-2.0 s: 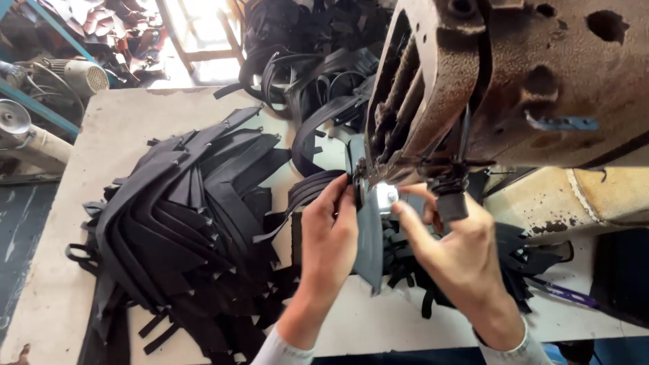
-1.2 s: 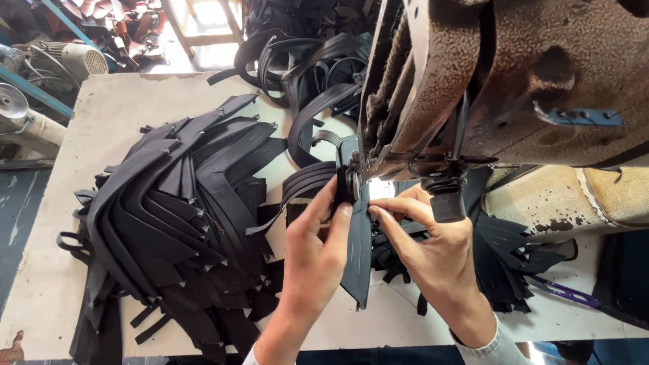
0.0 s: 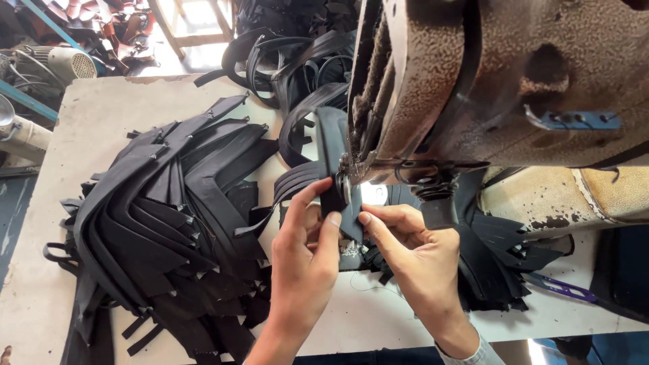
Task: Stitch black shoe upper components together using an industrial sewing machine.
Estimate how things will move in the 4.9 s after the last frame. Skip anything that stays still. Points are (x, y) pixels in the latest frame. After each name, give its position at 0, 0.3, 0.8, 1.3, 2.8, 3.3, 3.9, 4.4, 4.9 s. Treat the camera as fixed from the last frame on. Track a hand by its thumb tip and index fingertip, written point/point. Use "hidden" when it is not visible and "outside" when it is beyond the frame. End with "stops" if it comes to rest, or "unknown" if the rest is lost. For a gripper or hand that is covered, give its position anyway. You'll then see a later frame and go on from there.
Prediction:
black V-shaped shoe upper piece: (336, 167) (332, 145) (333, 125) (340, 217) (338, 206) (334, 174) (330, 207) (335, 193) (332, 171)
left hand: (337, 218)/(330, 183) (337, 189)/(331, 159) (334, 154)/(347, 158) (332, 205)/(336, 192) (329, 229)/(321, 185) (333, 196)/(334, 166) (337, 267)/(317, 219) (332, 257)/(319, 211) (340, 201)/(335, 176)
right hand: (369, 224)/(366, 211) (378, 225)/(372, 211) (404, 245)/(391, 239) (393, 238)/(381, 223) (362, 223)/(357, 211) (387, 227)/(370, 204) (362, 228)/(357, 214) (363, 222)/(357, 210) (390, 201)/(387, 193)

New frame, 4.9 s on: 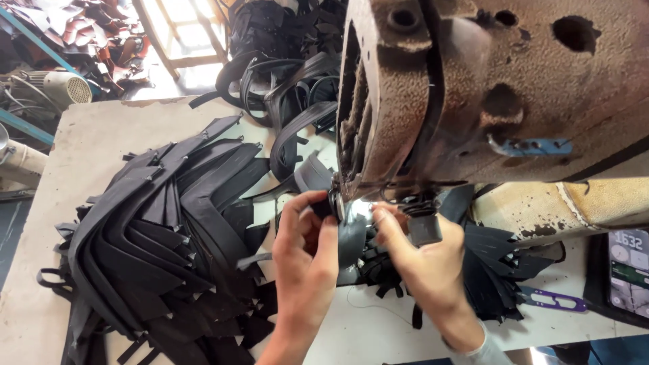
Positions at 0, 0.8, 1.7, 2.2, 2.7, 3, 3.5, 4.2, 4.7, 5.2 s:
black V-shaped shoe upper piece: (322, 191) (384, 270) (351, 284) (343, 250) (352, 214) (346, 223) (336, 223) (322, 186) (314, 168) (310, 174)
black V-shaped shoe upper piece: hidden hidden (436, 238) (436, 238) (436, 238) (436, 238) (436, 238) (468, 231) (445, 247) (444, 259)
left hand: (331, 219)/(325, 195) (309, 186)/(323, 142) (338, 264)/(327, 222) (335, 272)/(325, 232) (328, 214)/(329, 191) (328, 229)/(319, 192) (328, 269)/(324, 229) (326, 229)/(322, 206) (323, 175)/(343, 185) (311, 193)/(311, 197)
right hand: (378, 217)/(376, 209) (393, 277)/(401, 242) (378, 307)/(376, 287) (376, 261)/(370, 237) (381, 227)/(373, 203) (356, 265)/(363, 221) (391, 248)/(396, 213) (453, 254)/(487, 237) (436, 264)/(463, 240) (439, 281)/(468, 260)

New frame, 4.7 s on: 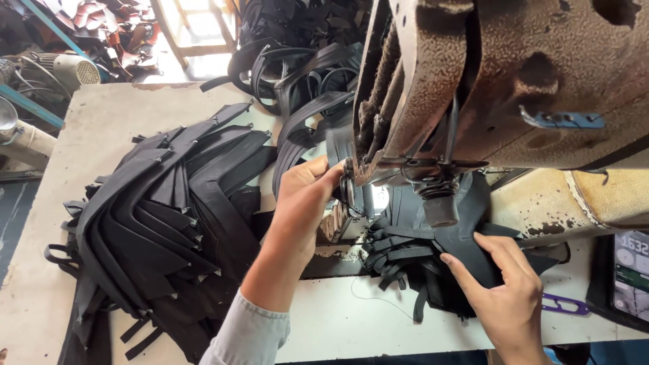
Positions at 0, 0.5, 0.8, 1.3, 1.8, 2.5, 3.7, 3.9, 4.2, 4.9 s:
black V-shaped shoe upper piece: (469, 233) (466, 245) (364, 268) (347, 281) (356, 266) (349, 224) (352, 194) (360, 174) (349, 147) (325, 194)
left hand: (344, 161)/(363, 171) (333, 176)/(333, 181) (360, 263)/(360, 251) (346, 239)/(346, 206) (348, 229)/(336, 190) (346, 251)/(333, 210) (338, 250)/(332, 212) (343, 227)/(336, 195) (342, 195)/(337, 172) (326, 195)/(334, 181)
right hand: (449, 257)/(477, 235) (451, 274)/(482, 254) (373, 353)/(374, 330) (362, 340)/(373, 316) (377, 308)/(376, 287) (389, 246)/(383, 225) (372, 218)/(367, 206) (374, 218)/(369, 207) (372, 221)/(367, 212) (411, 249)/(398, 241)

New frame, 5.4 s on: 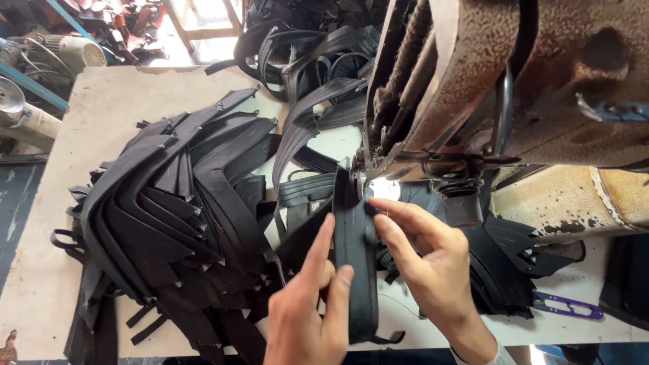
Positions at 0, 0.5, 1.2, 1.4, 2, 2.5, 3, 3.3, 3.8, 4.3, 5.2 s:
black V-shaped shoe upper piece: (355, 259) (356, 252) (354, 199) (353, 189) (359, 208) (347, 208) (349, 203) (345, 181) (346, 164) (412, 252) (364, 272)
left hand: (344, 272)/(325, 216) (351, 297)/(331, 240) (343, 206)/(338, 163) (344, 192)/(341, 150) (353, 222)/(348, 189) (345, 293)/(322, 238) (338, 257)/(327, 208) (336, 217)/(331, 179) (349, 192)/(354, 168) (343, 157)/(341, 143) (351, 215)/(349, 180)
right hand: (383, 224)/(376, 203) (374, 218)/(368, 205) (377, 224)/(372, 212) (384, 233)/(374, 217) (396, 215)/(391, 199) (373, 220)/(367, 203) (372, 221)/(367, 207) (373, 223)/(367, 208) (391, 170)/(383, 157) (418, 252)/(423, 229) (373, 318)/(377, 306)

